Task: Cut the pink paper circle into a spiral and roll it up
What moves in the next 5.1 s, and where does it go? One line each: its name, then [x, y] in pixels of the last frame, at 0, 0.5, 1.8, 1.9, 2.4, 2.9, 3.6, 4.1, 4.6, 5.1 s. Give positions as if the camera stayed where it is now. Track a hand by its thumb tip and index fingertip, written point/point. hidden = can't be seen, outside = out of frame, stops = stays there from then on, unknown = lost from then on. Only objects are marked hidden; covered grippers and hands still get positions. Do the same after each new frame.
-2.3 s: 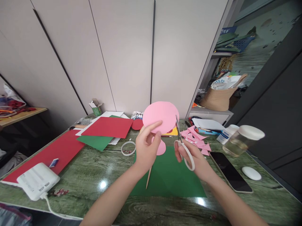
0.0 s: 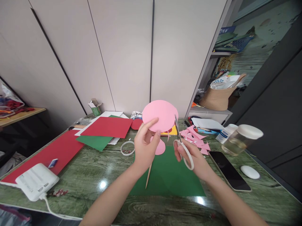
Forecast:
left hand: [159, 132]/[158, 120] [159, 131]/[156, 119] [157, 132]/[157, 119] [156, 132]/[157, 119] [156, 133]/[160, 121] [153, 129]/[152, 116] [157, 131]/[155, 118] [158, 131]/[156, 119] [160, 132]/[156, 119] [161, 132]/[156, 118]

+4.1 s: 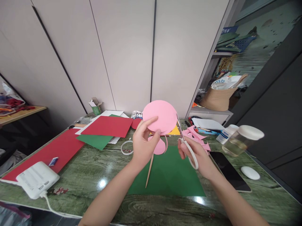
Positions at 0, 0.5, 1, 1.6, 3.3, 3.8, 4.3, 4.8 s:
white-handled scissors: [184, 140] [184, 141] [183, 139] [184, 141] [185, 138] [211, 141] [207, 136] [203, 130]
right hand: [180, 143]/[183, 153] [180, 144]/[182, 154] [179, 144]/[183, 154] [181, 144]/[183, 154] [181, 141]/[185, 152] [206, 138]/[211, 140] unknown

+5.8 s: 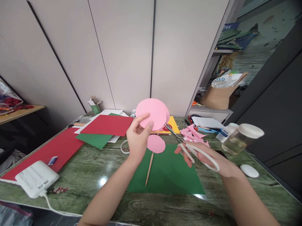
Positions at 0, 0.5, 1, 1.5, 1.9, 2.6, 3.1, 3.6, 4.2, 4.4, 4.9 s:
large pink paper circle: [152, 114] [156, 116] stops
white-handled scissors: [185, 144] [187, 140] [185, 139] stops
left hand: [152, 123]/[148, 115] [156, 126]/[152, 116] [159, 129]/[156, 119] [160, 129]/[156, 119] [159, 129]/[156, 119] [157, 127]/[156, 121] [158, 127]/[155, 118] stops
right hand: [195, 152]/[177, 152] [200, 150]/[179, 150] [195, 150]/[179, 149] [193, 150]/[180, 151] [192, 151]/[181, 152] [190, 150]/[179, 151] [185, 147]/[180, 153] [187, 147]/[180, 150] [186, 146]/[181, 151] stops

